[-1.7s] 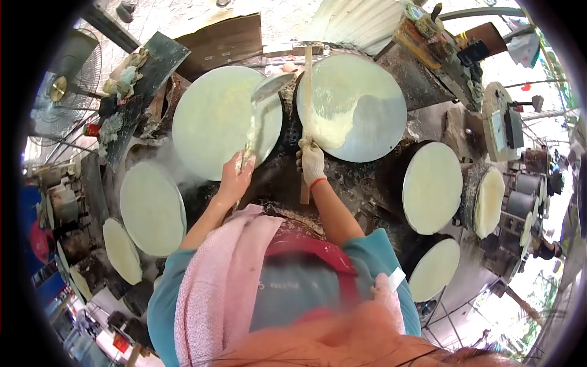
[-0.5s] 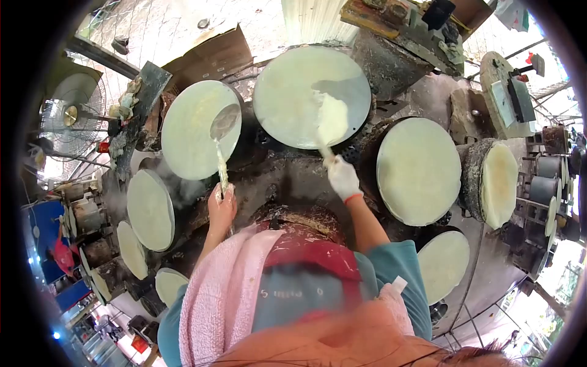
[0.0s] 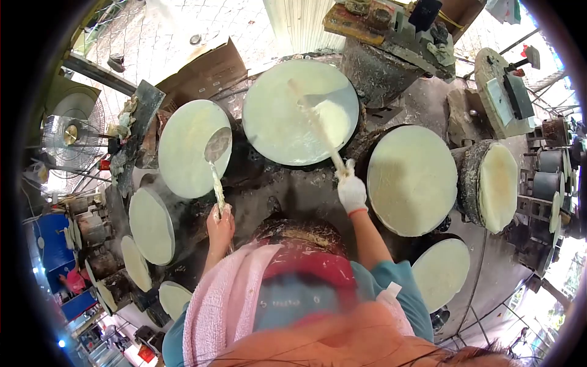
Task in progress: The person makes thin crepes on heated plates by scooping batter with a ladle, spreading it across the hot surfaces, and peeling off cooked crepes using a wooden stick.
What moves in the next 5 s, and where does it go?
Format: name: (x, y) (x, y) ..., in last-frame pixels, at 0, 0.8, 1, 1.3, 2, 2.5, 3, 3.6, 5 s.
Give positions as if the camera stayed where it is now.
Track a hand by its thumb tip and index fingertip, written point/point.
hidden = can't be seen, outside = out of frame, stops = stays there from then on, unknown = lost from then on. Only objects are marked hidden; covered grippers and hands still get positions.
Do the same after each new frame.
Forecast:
metal ladle: (215, 172) (218, 152) (233, 149) (242, 148) (275, 119) (242, 113) (291, 127) (415, 292) (401, 218)
long flat wooden stick: (324, 136) (338, 160) (352, 154) (351, 149) (301, 158) (309, 155) (333, 211) (430, 329) (539, 279)
thin round crepe: (441, 273) (441, 273) (441, 273) (441, 273) (441, 273) (441, 273) (441, 273) (441, 273) (487, 289)
left hand: (228, 206)/(231, 209) (229, 185)/(230, 191) (242, 184)/(243, 189) (249, 178)/(249, 186) (276, 129)/(277, 137) (228, 121)/(235, 126) (274, 149)/(275, 159) (400, 290)/(399, 300) (384, 222)/(390, 233)
right hand: (341, 175)/(352, 162) (338, 175)/(336, 171) (353, 167)/(350, 166) (354, 160)/(351, 158) (301, 190)/(302, 186) (302, 175)/(305, 169) (321, 245)/(327, 238) (405, 332)/(409, 332) (513, 300)/(518, 295)

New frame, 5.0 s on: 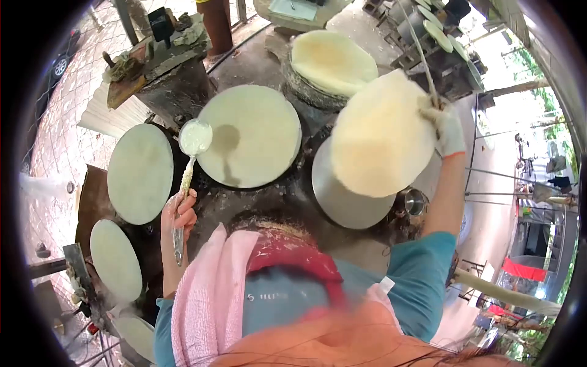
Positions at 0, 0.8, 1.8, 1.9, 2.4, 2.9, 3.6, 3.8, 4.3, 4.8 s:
metal ladle: (188, 174) (197, 296) outside outside outside outside outside outside outside outside
long flat wooden stick: (423, 64) (295, 76) (272, 346) (275, 348) (314, 346) outside (192, 364) (179, 358) outside outside
thin round crepe: (383, 135) (334, 62) hidden hidden hidden hidden hidden hidden hidden hidden
thin round crepe: (136, 336) (136, 336) (136, 336) (136, 336) (136, 336) (136, 336) (136, 336) (147, 334) (157, 364) outside
left hand: (178, 190)/(192, 192) (205, 314)/(211, 304) outside outside (323, 366)/(322, 364) outside outside outside outside outside
right hand: (422, 111)/(423, 102) (322, 79)/(321, 76) (298, 336)/(287, 334) (298, 339)/(286, 336) (322, 335)/(320, 329) outside (179, 351)/(176, 357) (164, 346)/(161, 352) outside outside

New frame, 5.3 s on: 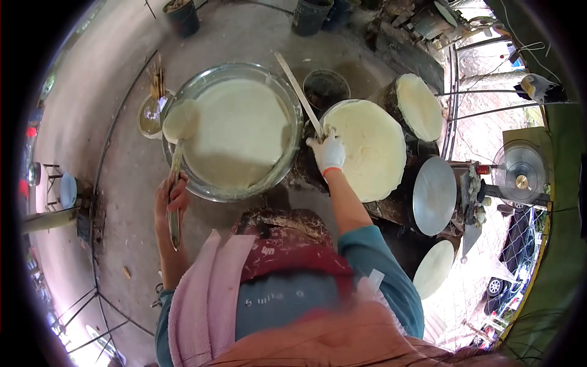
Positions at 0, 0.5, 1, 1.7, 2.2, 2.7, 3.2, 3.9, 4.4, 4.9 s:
metal ladle: (177, 158) (200, 137) (313, 129) (414, 149) (382, 126) (331, 137) (302, 168) (314, 202) (308, 209) (329, 178)
long flat wooden stick: (305, 106) (363, 84) (491, 108) (457, 140) (400, 160) (390, 169) (384, 154) (386, 160) (388, 142) (374, 155)
thin round crepe: (365, 150) (391, 147) hidden hidden hidden hidden hidden hidden hidden hidden
thin round crepe: (371, 150) (384, 149) (438, 88) (419, 108) stops
left hand: (167, 175)/(182, 175) (189, 157)/(204, 162) (303, 147)/(315, 150) (414, 161)/(411, 169) (375, 142)/(369, 133) (330, 163)/(324, 160) (312, 196)/(309, 194) (327, 219)/(328, 225) (322, 226)/(321, 231) (330, 199)/(322, 200)
right hand: (321, 139)/(332, 131) (398, 119)/(397, 110) (480, 105)/(483, 102) (451, 137)/(454, 137) (401, 197)/(406, 190) (388, 185)/(385, 187) (395, 179)/(391, 176) (401, 171)/(396, 166) (402, 155)/(395, 149) (399, 166)/(392, 160)

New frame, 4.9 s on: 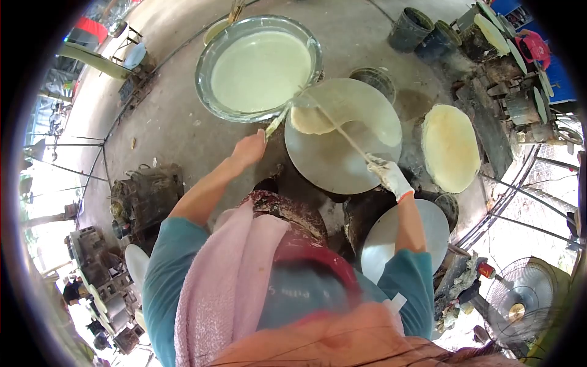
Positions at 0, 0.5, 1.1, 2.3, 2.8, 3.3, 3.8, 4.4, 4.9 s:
metal ladle: (277, 122) (271, 148) (188, 114) (215, 151) (221, 157) (244, 155) (236, 150) (319, 137) (272, 142)
long flat wooden stick: (349, 139) (331, 172) (302, 161) (353, 176) (372, 128) (370, 203) (350, 197) (311, 203) (314, 200)
left hand: (263, 140)/(259, 139) (254, 160)/(252, 157) (187, 134)/(188, 135) (216, 173)/(215, 179) (220, 181)/(221, 186) (241, 175)/(244, 180) (237, 168)/(237, 176) (315, 148)/(313, 150) (265, 134)/(266, 135)
right hand: (371, 169)/(369, 160) (319, 191)/(313, 192) (293, 171)/(289, 175) (354, 205)/(360, 199) (367, 156)/(375, 152) (359, 223)/(358, 218) (349, 217)/(350, 209) (300, 215)/(303, 212) (308, 213)/(310, 209)

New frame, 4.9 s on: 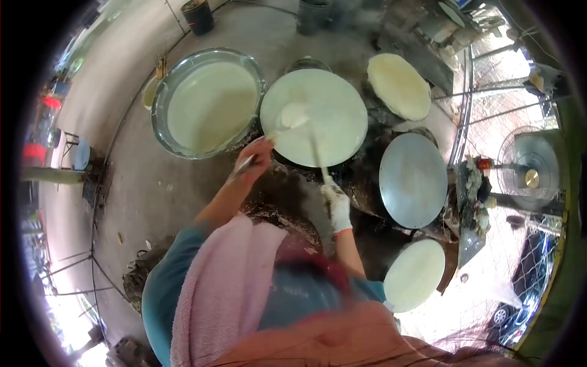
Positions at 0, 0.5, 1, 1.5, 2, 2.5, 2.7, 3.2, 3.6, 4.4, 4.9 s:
metal ladle: (269, 139) (202, 113) (215, 114) (191, 160) (111, 117) (108, 76) (71, 62) (154, 64) (381, 187) (441, 155) (432, 148)
long flat wooden stick: (324, 174) (301, 163) (259, 161) (210, 198) (232, 199) (263, 179) (255, 167) (283, 175) (390, 251) (426, 211) (437, 207)
left hand: (258, 136)/(262, 135) (199, 127)/(201, 133) (214, 120)/(212, 121) (188, 162)/(190, 170) (108, 126)/(113, 133) (98, 88)/(107, 84) (70, 68)/(73, 67) (152, 79)/(157, 90) (373, 178)/(375, 191) (430, 170)/(428, 163) (418, 161)/(417, 156)
right hand: (326, 187)/(324, 184) (304, 189)/(310, 181) (243, 202)/(254, 195) (210, 237)/(214, 232) (223, 251)/(234, 241) (246, 223)/(258, 215) (241, 214)/(251, 206) (262, 223)/(274, 216) (363, 274)/(373, 271) (418, 221)/(413, 219) (430, 220)/(427, 218)

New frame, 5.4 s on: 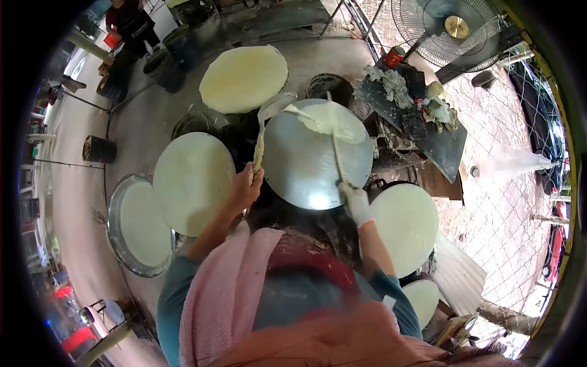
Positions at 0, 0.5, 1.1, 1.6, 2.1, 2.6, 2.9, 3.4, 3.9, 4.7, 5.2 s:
metal ladle: (260, 140) (255, 156) (244, 180) (240, 176) (265, 207) (229, 185) (206, 193) (235, 197) (264, 203) (269, 194) (275, 194)
long flat wooden stick: (339, 163) (329, 154) (328, 157) (328, 167) (327, 187) (265, 194) (303, 198) (305, 210) (343, 189) (350, 214) (364, 211)
left hand: (263, 173)/(259, 175) (256, 178)/(250, 183) (249, 201)/(244, 204) (246, 195)/(239, 198) (257, 233)/(254, 227) (227, 202)/(225, 202) (205, 217)/(205, 215) (240, 234)/(241, 232) (269, 238)/(269, 239) (273, 225)/(273, 231) (278, 218)/(279, 222)
right hand: (343, 185)/(340, 188) (348, 177)/(346, 172) (353, 175)/(349, 170) (364, 180)/(360, 176) (363, 203)/(358, 195) (262, 192)/(262, 193) (294, 207)/(292, 209) (311, 229)/(314, 231) (348, 223)/(361, 212) (351, 225)/(345, 226) (364, 221)/(361, 216)

